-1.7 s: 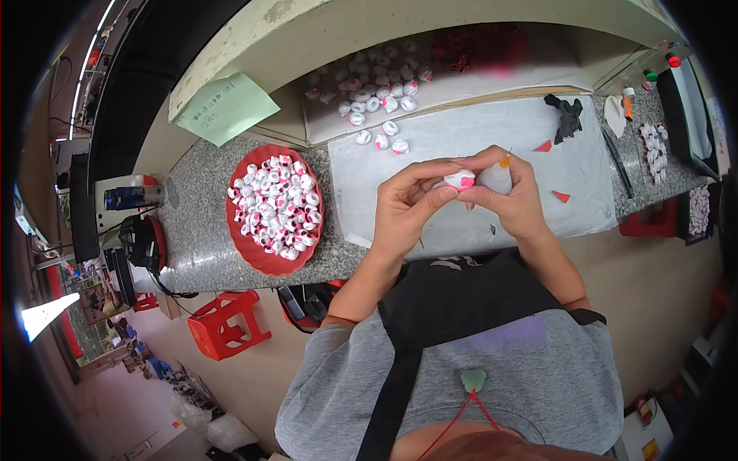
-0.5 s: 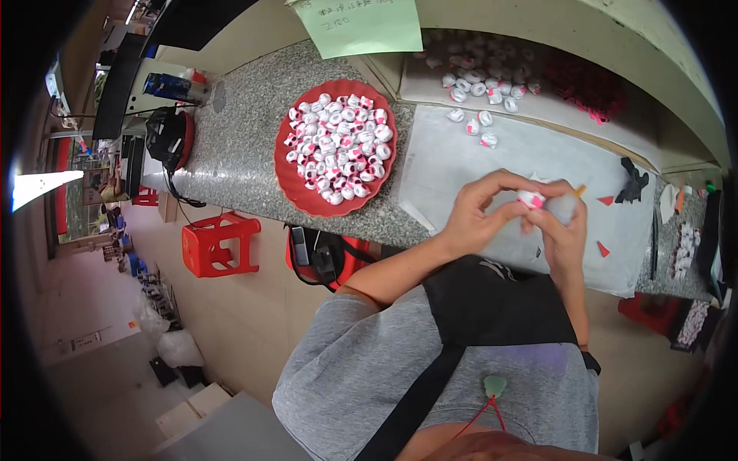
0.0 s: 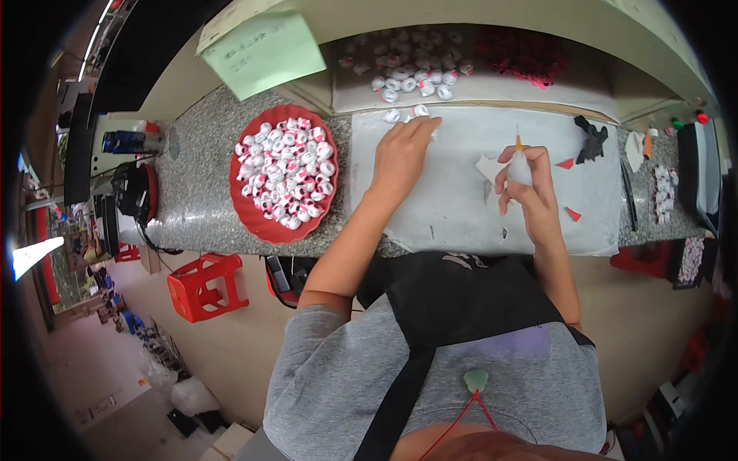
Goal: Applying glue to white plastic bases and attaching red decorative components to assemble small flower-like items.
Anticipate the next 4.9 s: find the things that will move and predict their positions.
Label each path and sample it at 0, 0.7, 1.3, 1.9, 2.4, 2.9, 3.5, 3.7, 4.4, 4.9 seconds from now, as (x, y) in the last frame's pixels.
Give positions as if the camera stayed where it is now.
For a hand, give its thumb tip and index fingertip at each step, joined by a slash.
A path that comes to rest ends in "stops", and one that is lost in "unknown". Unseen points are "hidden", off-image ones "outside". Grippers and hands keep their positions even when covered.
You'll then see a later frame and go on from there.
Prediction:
glue bottle with orange nozzle: (520, 169) (586, 201) (553, 232) (555, 235) (553, 235) (550, 234) (528, 88) (513, 73) (536, 163) (553, 183)
white plastic head with pink bow: (434, 134) (482, 152) (487, 161) (487, 164) (490, 166) (488, 165) (397, 134) (390, 141) (490, 159) (492, 161)
tiny pink-red sunglasses piece: hidden hidden hidden hidden hidden hidden hidden hidden (509, 151) (508, 179)
left hand: (424, 144)/(432, 126) (481, 164)/(483, 136) (488, 179)/(479, 138) (487, 180)/(480, 140) (493, 187)/(487, 145) (490, 184)/(490, 151) (403, 150)/(386, 118) (399, 156)/(381, 125) (489, 172)/(487, 140) (492, 178)/(492, 144)
right hand: (516, 186)/(517, 155) (568, 206)/(597, 189) (525, 244)/(567, 230) (529, 240)/(569, 230) (526, 243)/(568, 230) (520, 244)/(562, 230) (519, 96)/(525, 83) (516, 84)/(524, 81) (508, 159)/(507, 149) (521, 185)/(528, 180)

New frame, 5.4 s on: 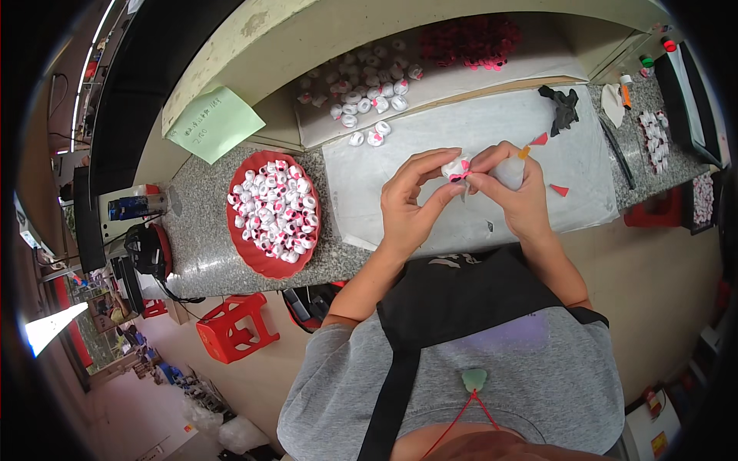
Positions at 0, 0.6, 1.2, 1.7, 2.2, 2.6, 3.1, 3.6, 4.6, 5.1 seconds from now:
glue bottle with orange nozzle: (510, 172) (498, 182) (499, 181) (510, 157) (477, 161) (505, 153) (487, 177) (476, 175) (519, 158) (500, 160)
white plastic head with pink bow: (455, 168) (459, 185) (459, 181) (435, 164) (433, 170) (435, 175) (445, 177) (420, 183) hidden hidden
white plastic head with pink bow: (355, 138) (355, 138) (355, 138) (355, 138) (355, 138) (355, 138) (355, 138) (355, 138) (352, 140) (370, 139)
white tissue: (469, 175) (469, 175) (469, 175) (475, 175) (441, 156) (485, 159) (460, 165) (433, 172) (467, 158) (469, 120)
tiny pink-red sunglasses piece: (458, 176) (461, 194) (464, 189) (440, 169) (440, 177) (441, 183) (449, 184) (427, 188) hidden hidden
left hand: (456, 183)/(452, 155) (452, 201)/(451, 175) (452, 196)/(450, 170) (433, 176)/(428, 151) (434, 182)/(424, 158) (432, 185)/(428, 162) (439, 189)/(437, 165) (422, 194)/(417, 171) (354, 145)/(347, 143) (377, 147)/(376, 135)
right hand: (472, 179)/(478, 171) (462, 201)/(461, 174) (469, 195)/(459, 170) (489, 167)/(487, 148) (452, 173)/(452, 152) (490, 153)/(490, 133) (454, 189)/(448, 164) (451, 185)/(442, 168) (494, 166)/(494, 152) (497, 170)/(491, 141)

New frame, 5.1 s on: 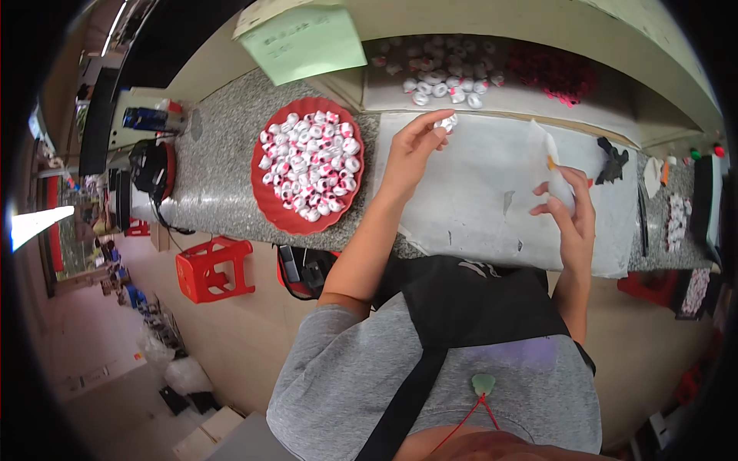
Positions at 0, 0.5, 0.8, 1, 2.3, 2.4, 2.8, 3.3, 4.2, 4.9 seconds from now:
glue bottle with orange nozzle: (560, 190) (592, 223) (574, 245) (570, 246) (568, 251) (567, 251) (570, 239) (558, 191) (560, 108) (551, 87)
white plastic head with pink bow: (445, 123) (505, 163) (508, 167) (510, 170) (515, 180) (515, 181) (507, 175) (489, 146) (499, 193) (494, 176)
white tissue: (545, 143) (612, 166) (588, 195) (585, 198) (586, 200) (584, 200) (584, 195) (531, 174) hidden (480, 151)
left hand: (446, 134)/(448, 122) (498, 179)/(497, 143) (503, 185)/(500, 145) (504, 188)/(501, 147) (512, 199)/(513, 164) (510, 199)/(513, 165) (503, 194)/(504, 159) (473, 160)/(480, 126) (493, 206)/(502, 182) (489, 191)/(494, 162)
right hand: (555, 198)/(557, 169) (573, 228)/(606, 215) (542, 253)/(592, 237) (536, 254)/(587, 238) (542, 256)/(583, 242) (540, 257)/(582, 242) (541, 244)/(583, 229) (566, 199)/(561, 180) (550, 111)/(552, 98) (544, 92)/(549, 84)

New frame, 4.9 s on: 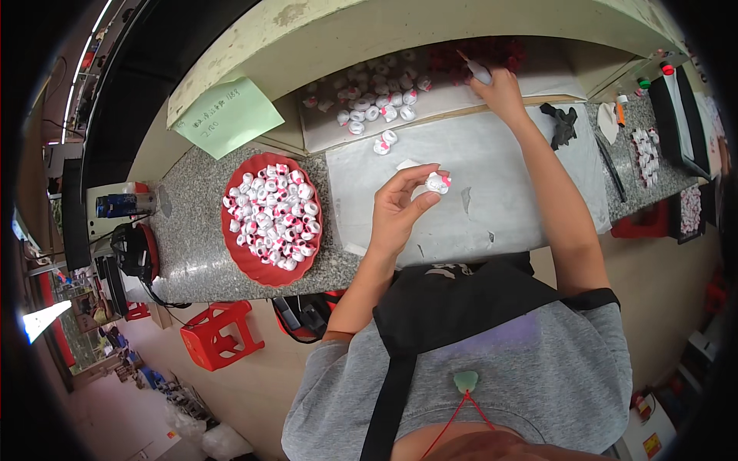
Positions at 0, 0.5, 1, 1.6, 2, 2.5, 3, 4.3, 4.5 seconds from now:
glue bottle with orange nozzle: (480, 73) (501, 128) (521, 161) (506, 176) (500, 185) (501, 189) (504, 189) (498, 172) (516, 180)
white plastic head with pink bow: (438, 182) (453, 163) (453, 167) (461, 177) (458, 181) (468, 192) (468, 187) hidden hidden
tiny pink-red sunglasses piece: hidden (470, 134) (480, 160) (462, 184) (464, 189) (472, 200) (472, 194) hidden hidden
left hand: (440, 197)/(436, 168) (455, 178)/(448, 149) (458, 185)/(449, 154) (460, 191)/(458, 167) (457, 195)/(453, 169) (461, 204)/(459, 183) (461, 201)/(459, 175) (373, 160)/(372, 143) (394, 163)/(395, 145)
right hand: (474, 81)/(478, 70) (478, 132)/(477, 124) (493, 163)/(494, 158) (478, 184)/(480, 181) (472, 201)/(473, 164) (473, 203)/(469, 179) (475, 199)/(470, 175) (484, 184)/(482, 147) (514, 189)/(510, 166)

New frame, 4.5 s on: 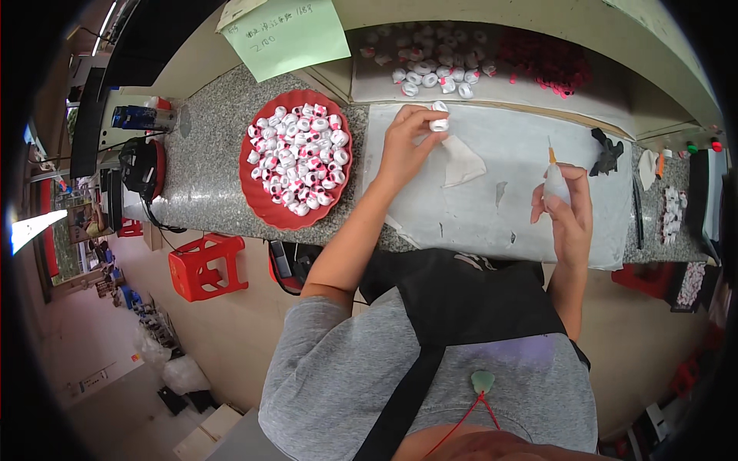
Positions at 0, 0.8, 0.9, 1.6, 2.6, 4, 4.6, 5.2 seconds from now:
glue bottle with orange nozzle: (557, 188) (567, 227) (566, 227) hidden (561, 231) (548, 109) (550, 174) (536, 182)
white plastic head with pink bow: (438, 123) (500, 152) (501, 152) (501, 156) (506, 163) (439, 133) (500, 158) (501, 168)
tiny pink-red sunglasses piece: hidden hidden hidden hidden hidden (516, 97) (498, 166) (500, 178)
left hand: (437, 136)/(443, 118) (497, 169)/(491, 129) (497, 170)/(492, 131) (497, 174)/(494, 138) (503, 183)/(502, 147) (443, 149)/(431, 117) (492, 174)/(494, 143) (489, 180)/(493, 152)
right hand: (553, 196)/(554, 173) (538, 231)/(582, 220) (535, 232)/(580, 219) unknown

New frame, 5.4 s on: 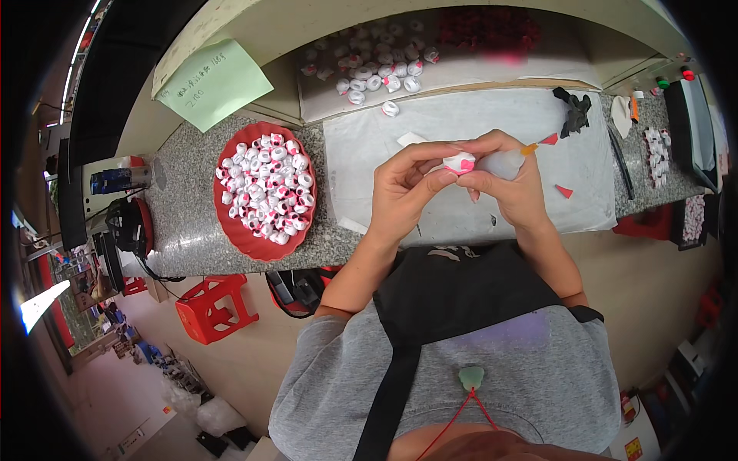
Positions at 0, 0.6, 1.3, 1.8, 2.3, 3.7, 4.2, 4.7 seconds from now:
glue bottle with orange nozzle: (503, 164) (508, 170) (505, 177) (498, 148) (523, 155) (535, 226) (534, 227) (529, 225)
white plastic head with pink bow: (459, 163) (462, 163) (463, 177) hidden hidden hidden hidden hidden
white plastic head with pink bow: (391, 108) (391, 108) (391, 108) (391, 108) (406, 121) (449, 153) (456, 154) (459, 156)
left hand: (450, 177)/(453, 149) (454, 179)/(455, 151) (457, 187)/(456, 165) (346, 145)/(333, 126) (409, 129)/(409, 113) (451, 173)/(439, 130) (458, 176)/(447, 134) (461, 176)/(454, 139)
right hand: (462, 179)/(464, 150) (467, 180)/(463, 150) (470, 186)/(465, 161) (480, 161)/(483, 116) (516, 171)/(513, 143) (507, 235)/(552, 217) (507, 235)/(550, 217) (493, 240)/(542, 218)

